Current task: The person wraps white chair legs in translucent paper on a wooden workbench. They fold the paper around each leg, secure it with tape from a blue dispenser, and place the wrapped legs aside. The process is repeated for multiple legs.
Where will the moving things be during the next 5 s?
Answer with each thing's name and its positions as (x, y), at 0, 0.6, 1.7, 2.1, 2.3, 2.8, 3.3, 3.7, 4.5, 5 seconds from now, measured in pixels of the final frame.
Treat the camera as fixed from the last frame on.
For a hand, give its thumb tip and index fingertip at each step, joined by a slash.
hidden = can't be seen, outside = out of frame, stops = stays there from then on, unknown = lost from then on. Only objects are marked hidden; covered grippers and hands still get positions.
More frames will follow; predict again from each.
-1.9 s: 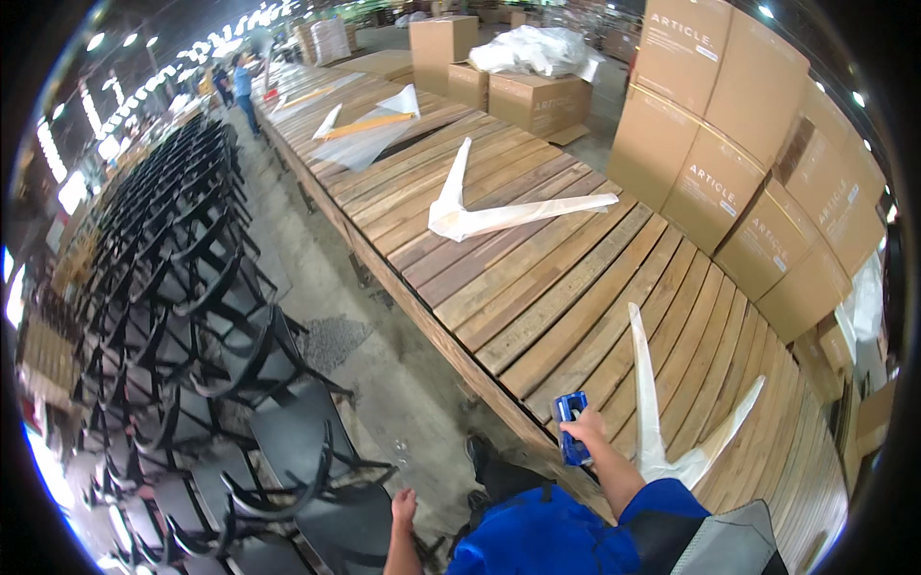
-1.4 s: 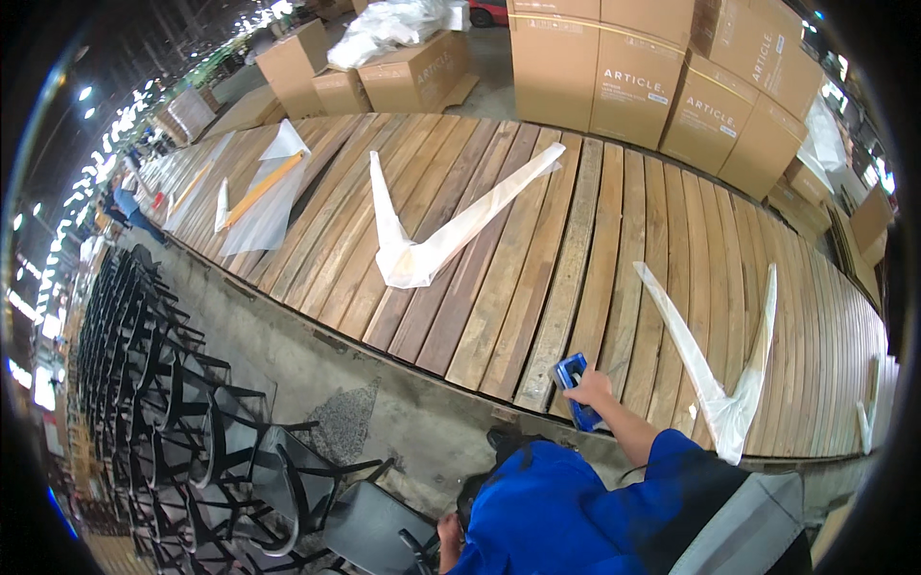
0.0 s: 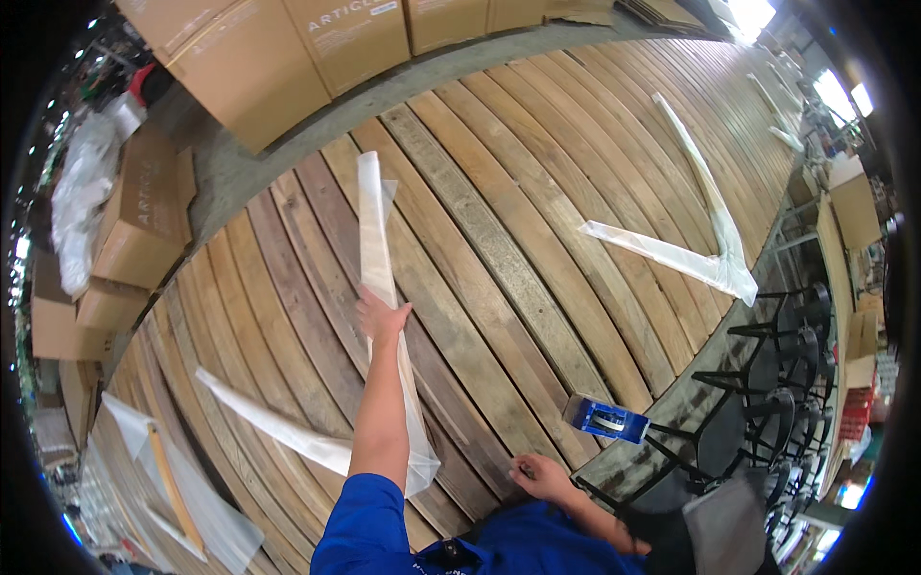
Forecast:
white wrapped V-shaped chair leg: (396, 381) (329, 404) (383, 441) (472, 480) outside outside (798, 457) (820, 379) (758, 270) (637, 223)
left hand: (403, 307)/(358, 291) (336, 396)/(270, 359) (302, 474)/(299, 458) (329, 489)/(336, 463) (354, 559)/(351, 516) outside (742, 537)/(764, 497) (769, 435)/(756, 378) (721, 308)/(718, 299) (706, 374)/(697, 367)
right hand: (513, 475)/(515, 462) (450, 471)/(451, 457) (362, 442)/(372, 420) (487, 545)/(494, 513) outside outside (794, 538)/(811, 523) (840, 445)/(848, 424) (735, 197)/(741, 194) (665, 308)/(659, 284)

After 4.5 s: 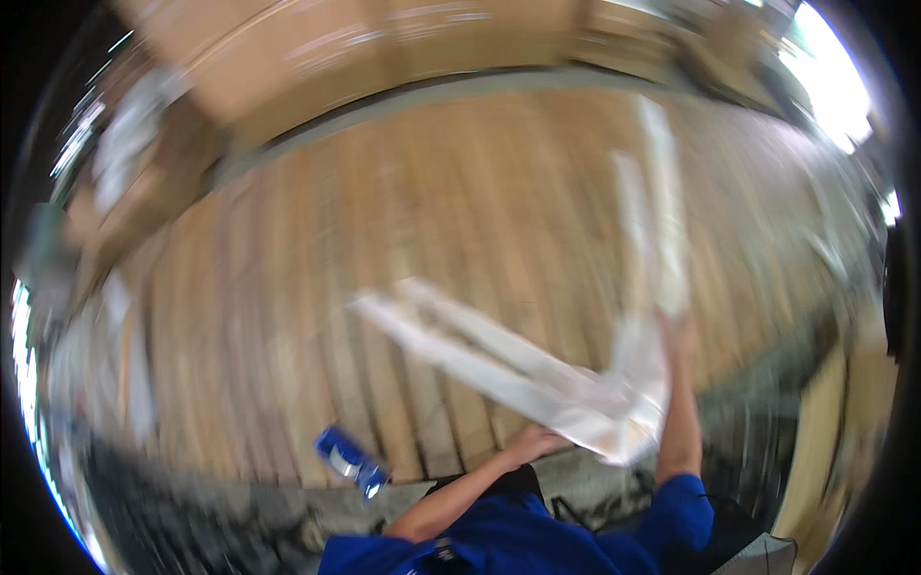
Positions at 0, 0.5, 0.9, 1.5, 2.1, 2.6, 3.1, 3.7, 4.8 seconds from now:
blue tape dispenser: (351, 461) (351, 461) (362, 442) (298, 439) (189, 433) (181, 427) (188, 431) stops
white wrapped V-shaped chair leg: (633, 424) (525, 432) stops
translucent wrapping sheet: (135, 360) (135, 360) (135, 360) (135, 360) (135, 360) (135, 360) (135, 360) (134, 337) (131, 332)
left hand: (556, 441)/(564, 428) (460, 492)/(467, 479) (314, 549)/(315, 541) (146, 573)/(136, 548) unknown
right hand: (660, 316)/(684, 315) (462, 402)/(472, 375) (361, 435)/(376, 394) (305, 432)/(316, 402) (197, 429)/(199, 402) (188, 423)/(194, 406) (195, 424)/(198, 413) (149, 384)/(152, 377) (117, 292)/(120, 290)

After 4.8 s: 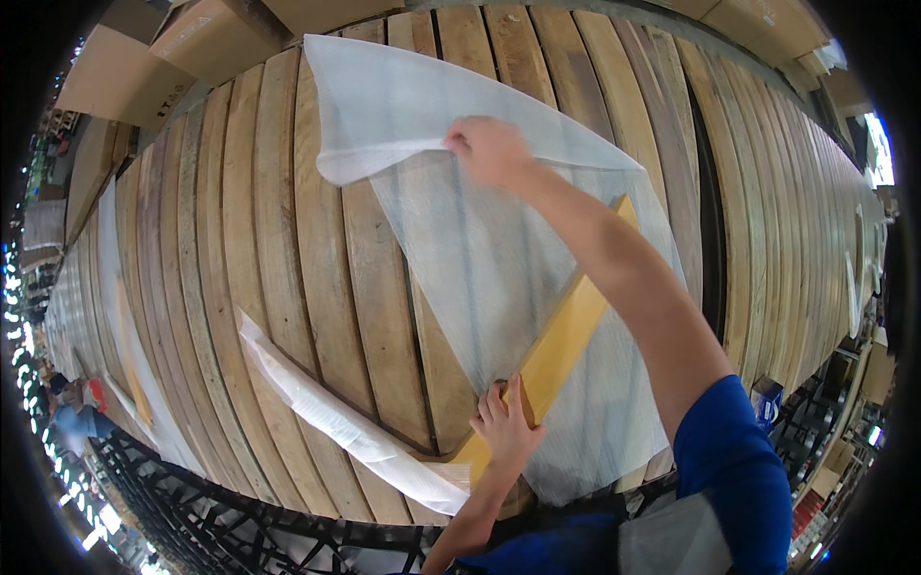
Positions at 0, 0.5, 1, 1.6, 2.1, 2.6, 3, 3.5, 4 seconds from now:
V-shaped wooden chair leg: (504, 431) (515, 415) (497, 444) (521, 459) (582, 303) (568, 265) stops
translucent wrapping sheet: (525, 280) (515, 205) (556, 259) (556, 259) (556, 259) (556, 259) (594, 331) (617, 339) (626, 332)
left hand: (533, 421)/(514, 376) (529, 430)/(510, 388) (379, 420)/(331, 434) (392, 461)/(340, 460) (498, 449)/(489, 438) (519, 434)/(490, 421) (542, 452)/(517, 439) (539, 472)/(531, 459) (550, 491)/(546, 483)
right hand: (450, 141)/(454, 136) (583, 27)/(597, 17) (517, 412)/(568, 385) (516, 408)/(572, 392) (536, 269)/(579, 206) (550, 289)/(585, 254) (609, 530)/(617, 523) (678, 399)/(693, 383) (684, 388)/(685, 386)

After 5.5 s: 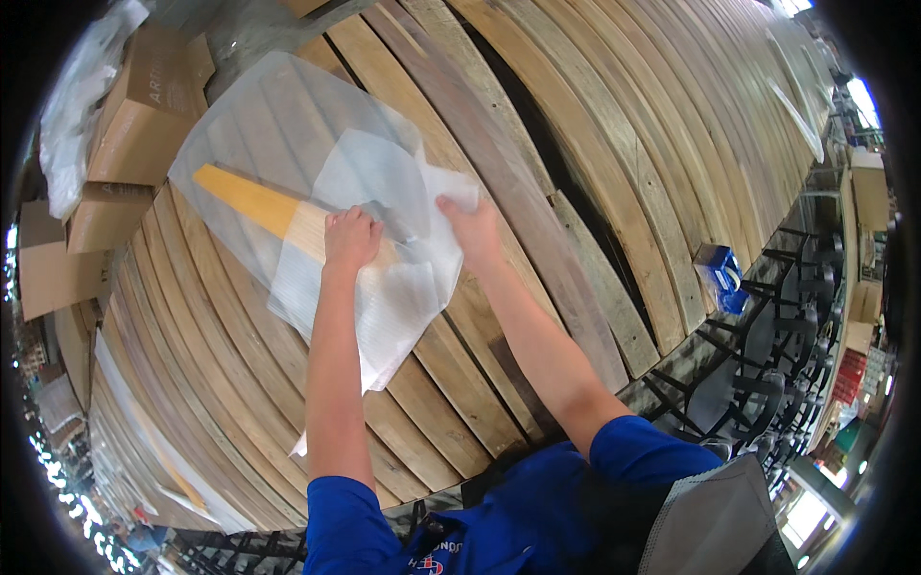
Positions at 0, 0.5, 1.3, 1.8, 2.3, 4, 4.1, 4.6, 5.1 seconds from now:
V-shaped wooden chair leg: (338, 241) (355, 271) (345, 265) (275, 339) (309, 466) outside outside outside outside
translucent wrapping sheet: (338, 208) (324, 257) (305, 245) (271, 204) (204, 240) (299, 453) (296, 458) (278, 495) (243, 539)
left hand: (375, 229)/(367, 227) (384, 356)/(375, 339) (369, 243)/(320, 241) (313, 326)/(286, 299) (362, 462)/(331, 430) outside/(240, 573) outside/(241, 569) outside unknown
right hand: (433, 211)/(439, 202) (443, 323)/(429, 319) (285, 230)/(298, 189) (287, 341)/(279, 287) (63, 422)/(98, 435) (178, 542)/(177, 532) (180, 550)/(179, 541) outside outside

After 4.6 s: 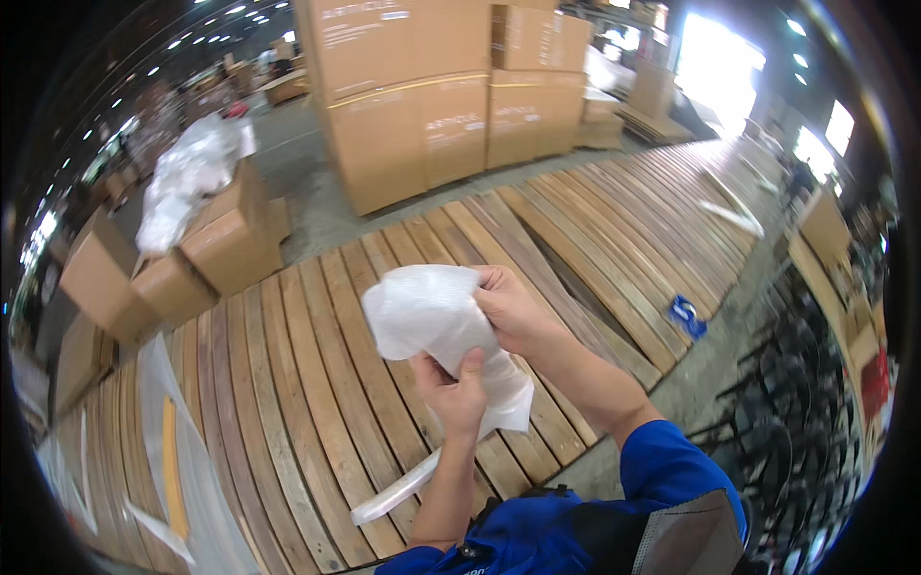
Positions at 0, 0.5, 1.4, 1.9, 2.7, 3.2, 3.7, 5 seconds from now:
blue tape dispenser: (686, 318) (686, 318) (689, 318) (653, 356) (620, 351) stops
V-shaped wooden chair leg: (468, 359) (503, 371) (519, 400) (491, 420) (572, 367) (568, 368) (610, 388) (519, 361)
translucent wrapping sheet: (443, 328) (459, 344) (508, 403) (468, 433) (556, 379) (554, 395) (607, 424) (486, 296)
left hand: (479, 346)/(433, 322) (500, 336)/(419, 320) (457, 389)/(375, 449) (380, 466)/(325, 479) (579, 397)/(502, 427) (580, 412)/(501, 443) (640, 405)/(563, 433) (511, 401)/(502, 401)
right hand: (452, 291)/(440, 287) (491, 350)/(491, 325) (688, 322)/(691, 295) (654, 348)/(658, 337) (626, 370)/(625, 378) (631, 402)/(634, 401) (611, 371)/(608, 374) (517, 353)/(515, 344)

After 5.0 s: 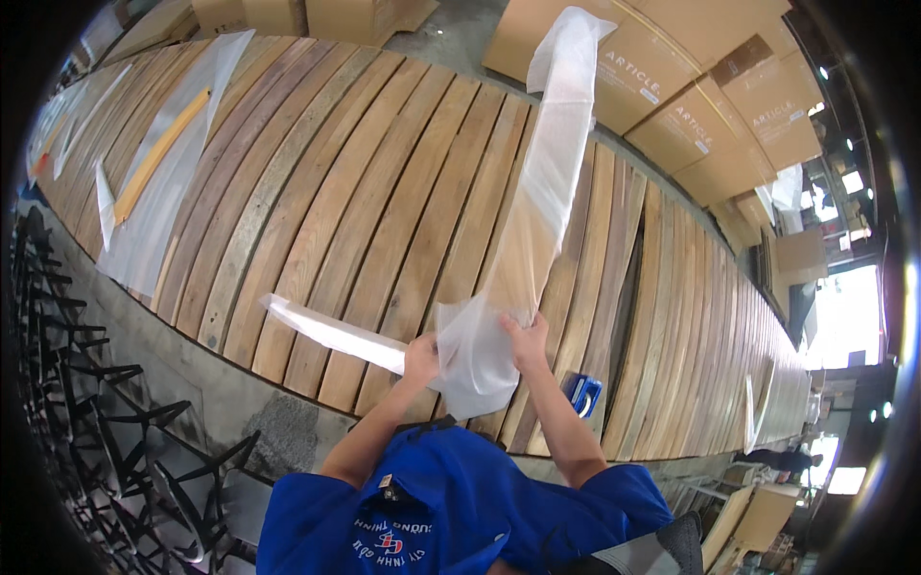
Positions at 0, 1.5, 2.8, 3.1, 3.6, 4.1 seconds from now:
V-shaped wooden chair leg: (497, 323) (454, 370) (433, 360) (427, 361) (436, 368) (453, 365)
translucent wrapping sheet: (530, 237) (486, 323) (464, 312) (464, 309) (467, 318) (483, 324)
left hand: (454, 348)/(447, 340) (425, 361)/(418, 351) (407, 376)/(399, 353) (404, 375)/(397, 351) (409, 376)/(403, 355) (427, 389)/(423, 362)
right hand: (501, 317)/(509, 305) (424, 380)/(431, 368) (565, 426)/(571, 424) (565, 418)/(559, 421) (556, 444)/(552, 447) (458, 390)/(467, 399)

